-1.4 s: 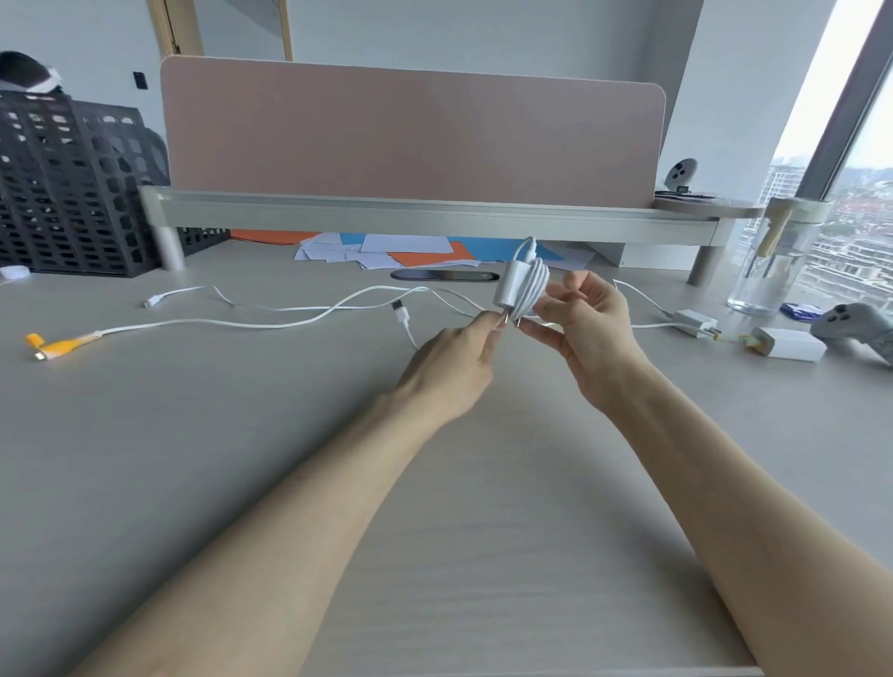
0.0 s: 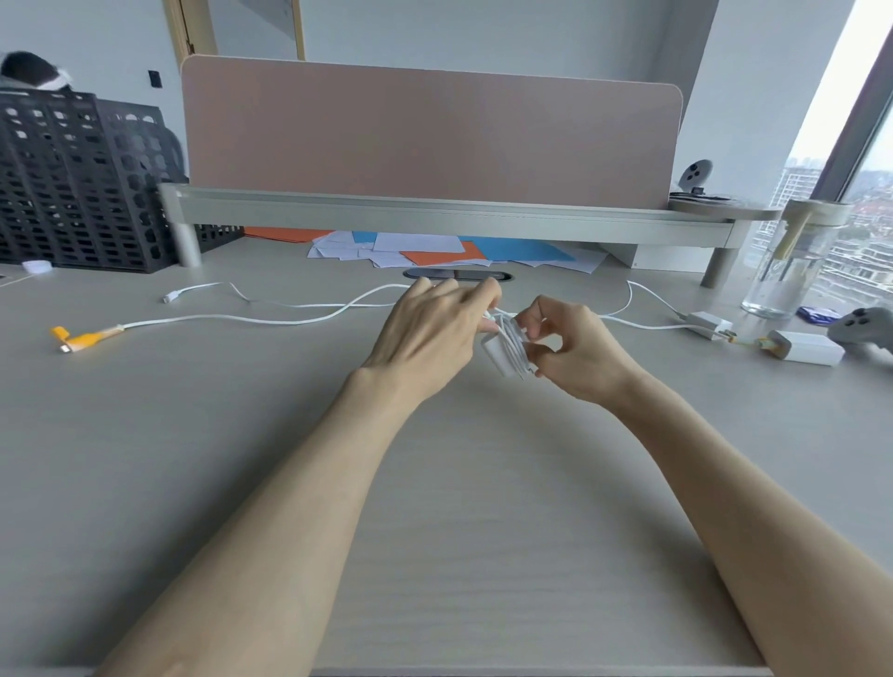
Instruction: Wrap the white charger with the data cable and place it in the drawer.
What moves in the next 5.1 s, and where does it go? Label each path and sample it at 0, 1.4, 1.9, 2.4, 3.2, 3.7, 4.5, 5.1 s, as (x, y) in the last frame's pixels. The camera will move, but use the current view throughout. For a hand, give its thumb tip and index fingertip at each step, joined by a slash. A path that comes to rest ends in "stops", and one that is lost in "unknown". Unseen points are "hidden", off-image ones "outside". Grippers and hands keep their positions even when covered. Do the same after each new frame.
white charger with white cable: (507, 346) (498, 339) (504, 368) (504, 367) (507, 363) (513, 329) (715, 382) outside
left hand: (483, 317)/(483, 311) (458, 304)/(485, 303) (473, 339)/(490, 327) (481, 342)/(487, 296) (470, 330)/(468, 328) (481, 313)/(488, 327) (679, 367)/(676, 369) outside
right hand: (535, 350)/(530, 340) (528, 360)/(500, 316) (537, 385)/(500, 344) (543, 380)/(502, 344) (549, 370)/(503, 319) (532, 333)/(530, 308) (722, 388)/(722, 367) outside

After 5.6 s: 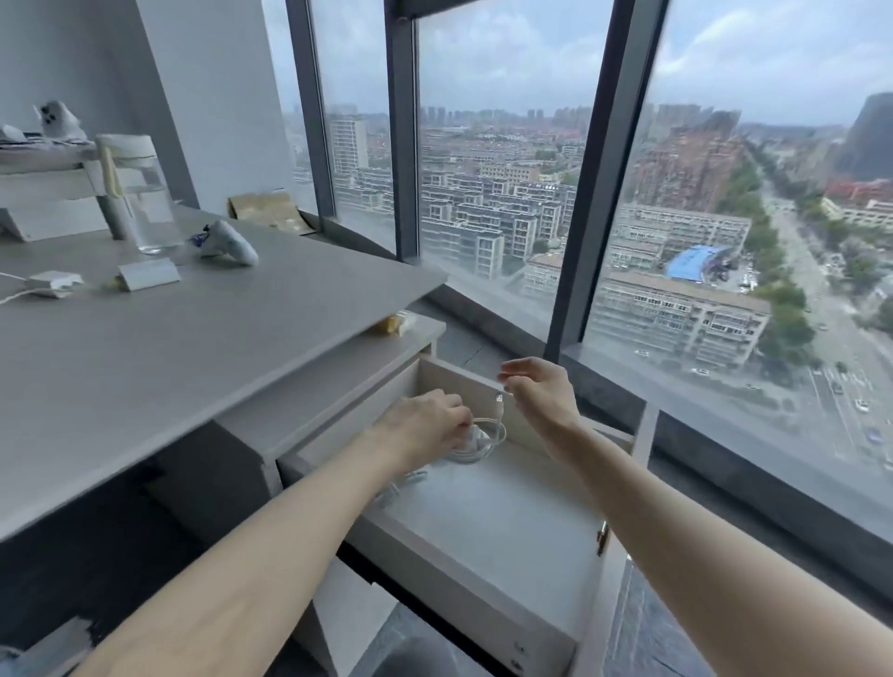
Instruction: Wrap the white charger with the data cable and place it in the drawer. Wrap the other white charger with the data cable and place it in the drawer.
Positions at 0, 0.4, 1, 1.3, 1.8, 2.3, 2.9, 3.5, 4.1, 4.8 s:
white charger with white cable: (474, 438) (507, 458) (502, 452) (502, 452) hidden hidden hidden hidden hidden hidden
white charger with orange-tipped cable: (148, 274) (148, 274) (148, 274) (148, 274) (148, 274) (148, 274) (148, 274) outside outside outside
left hand: (465, 431)/(468, 422) (494, 444)/(506, 443) (469, 364)/(473, 371) (394, 300)/(400, 346) outside outside outside/(0, 282) outside outside outside
right hand: (517, 388)/(499, 370) (544, 401)/(525, 389) (535, 384)/(520, 370) (466, 306)/(448, 350) (50, 304)/(50, 339) outside (35, 308)/(65, 298) outside outside outside

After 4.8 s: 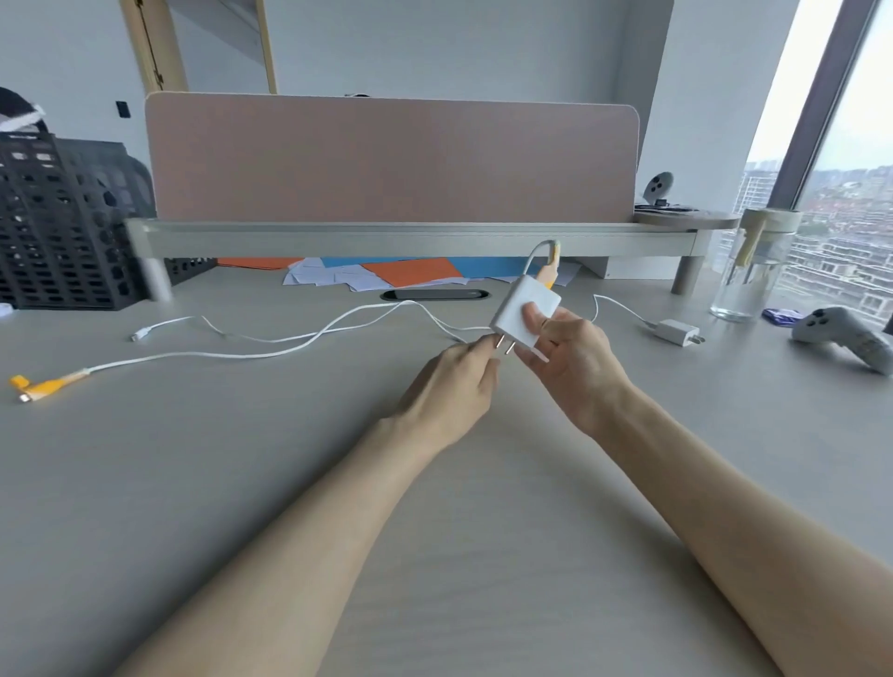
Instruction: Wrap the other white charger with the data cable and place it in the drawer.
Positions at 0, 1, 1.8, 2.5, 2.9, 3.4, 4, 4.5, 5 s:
white charger with orange-tipped cable: (526, 310) (517, 343) (507, 374) (511, 319) (508, 331) (499, 367) (492, 379) (495, 373) (550, 305)
left hand: (488, 357)/(496, 351) (492, 343)/(465, 350) (439, 340)/(449, 353) (491, 374)/(495, 348) (488, 355)/(502, 354) (483, 356)/(480, 344) (471, 335)/(476, 358) (467, 349)/(461, 351) (394, 335)/(402, 326)
right hand: (523, 316)/(516, 308) (538, 348)/(516, 304) (510, 366)/(482, 342) (523, 313)/(511, 304) (524, 334)/(499, 311) (521, 361)/(482, 352) (493, 364)/(503, 346) (513, 360)/(472, 350) (570, 291)/(546, 267)

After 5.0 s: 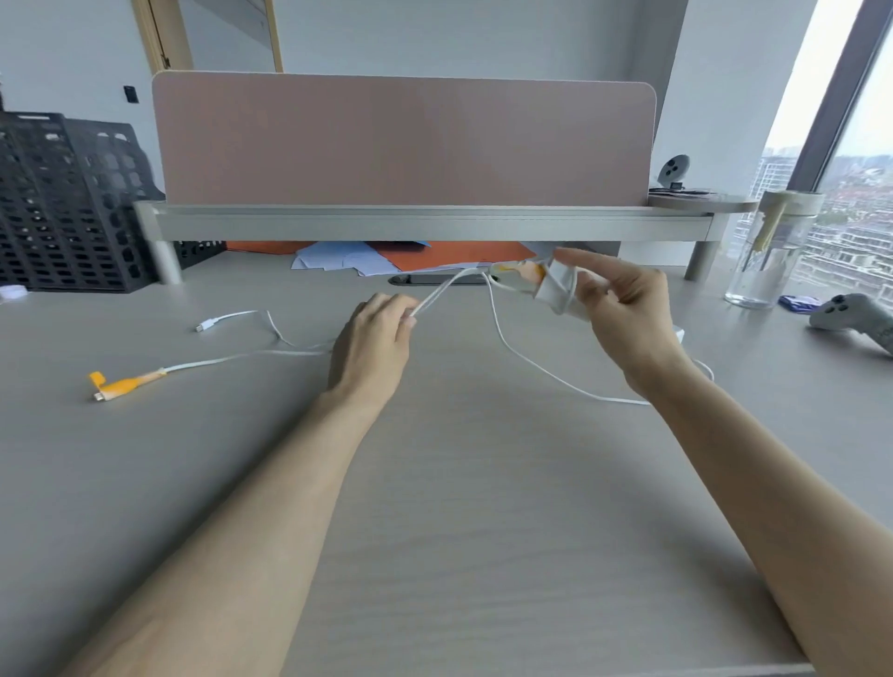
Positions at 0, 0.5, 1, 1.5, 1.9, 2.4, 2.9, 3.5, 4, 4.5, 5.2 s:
white charger with orange-tipped cable: (561, 288) (523, 317) (526, 352) (520, 332) (515, 333) (521, 318) (516, 329) (508, 340) (483, 347) (512, 308) (570, 307)
left hand: (402, 318)/(410, 308) (411, 328)/(407, 300) (383, 294)/(391, 326) (411, 294)/(441, 251) (466, 346)/(488, 343) (500, 360)/(499, 350) (503, 349)/(498, 343) (474, 311)/(463, 324) (448, 313)/(470, 313) (498, 331)/(499, 364) (429, 325)/(415, 340)
right hand: (581, 273)/(558, 248) (539, 304)/(513, 281) (537, 339)/(505, 321) (533, 325)/(506, 302) (527, 329)/(504, 293) (531, 301)/(547, 302) (525, 321)/(529, 322) (509, 336)/(509, 333) (505, 323)/(512, 324) (530, 294)/(522, 283) (603, 305)/(579, 297)

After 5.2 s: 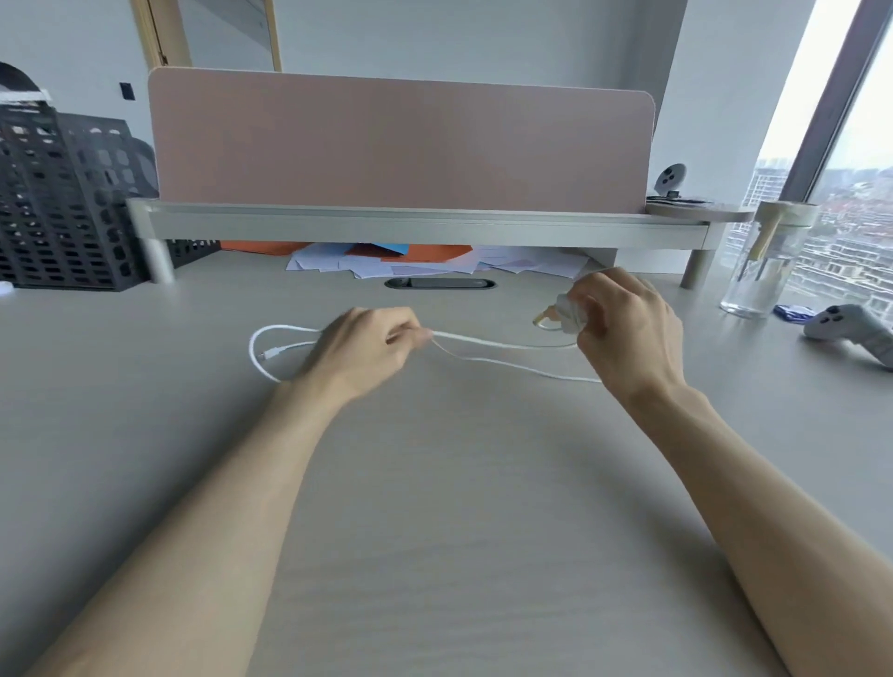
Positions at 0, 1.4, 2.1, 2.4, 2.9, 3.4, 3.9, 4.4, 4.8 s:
white charger with orange-tipped cable: (569, 313) (527, 315) (514, 369) (496, 400) (477, 445) (485, 390) (573, 301) (564, 312) (569, 302)
left hand: (426, 329)/(412, 344) (488, 375)/(487, 372) (464, 344)/(474, 346) (471, 334)/(451, 323) (433, 241)/(415, 258) (454, 310)/(458, 310) (501, 345)/(510, 340) (493, 318)/(520, 321) (503, 328)/(509, 360)
right hand: (602, 312)/(578, 303) (556, 308)/(531, 297) (524, 343)/(516, 351) (515, 376)/(473, 380) (474, 410)/(459, 391) (496, 375)/(464, 359) (601, 300)/(572, 279) (588, 304)/(563, 283) (597, 296)/(575, 278)

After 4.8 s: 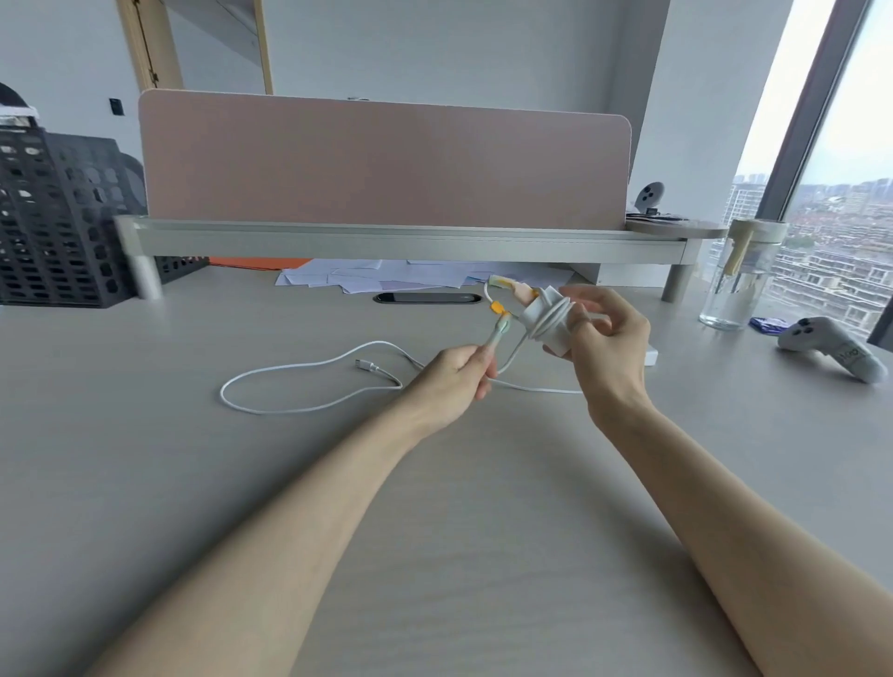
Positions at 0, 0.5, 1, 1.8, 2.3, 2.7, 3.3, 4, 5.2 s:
white charger with orange-tipped cable: (550, 318) (531, 325) (518, 329) (516, 337) (512, 339) (507, 345) (807, 395) outside outside
left hand: (487, 343)/(492, 375) (472, 328)/(477, 364) (444, 308)/(458, 334) (354, 297)/(372, 303) (390, 328)/(397, 322) (416, 333)/(424, 286) (764, 334)/(778, 357) outside outside
right hand: (577, 312)/(555, 295) (563, 321)/(531, 303) (547, 315)/(521, 304) (541, 322)/(521, 321) (535, 341)/(519, 318) (530, 336)/(511, 312) (842, 383)/(818, 351) outside outside

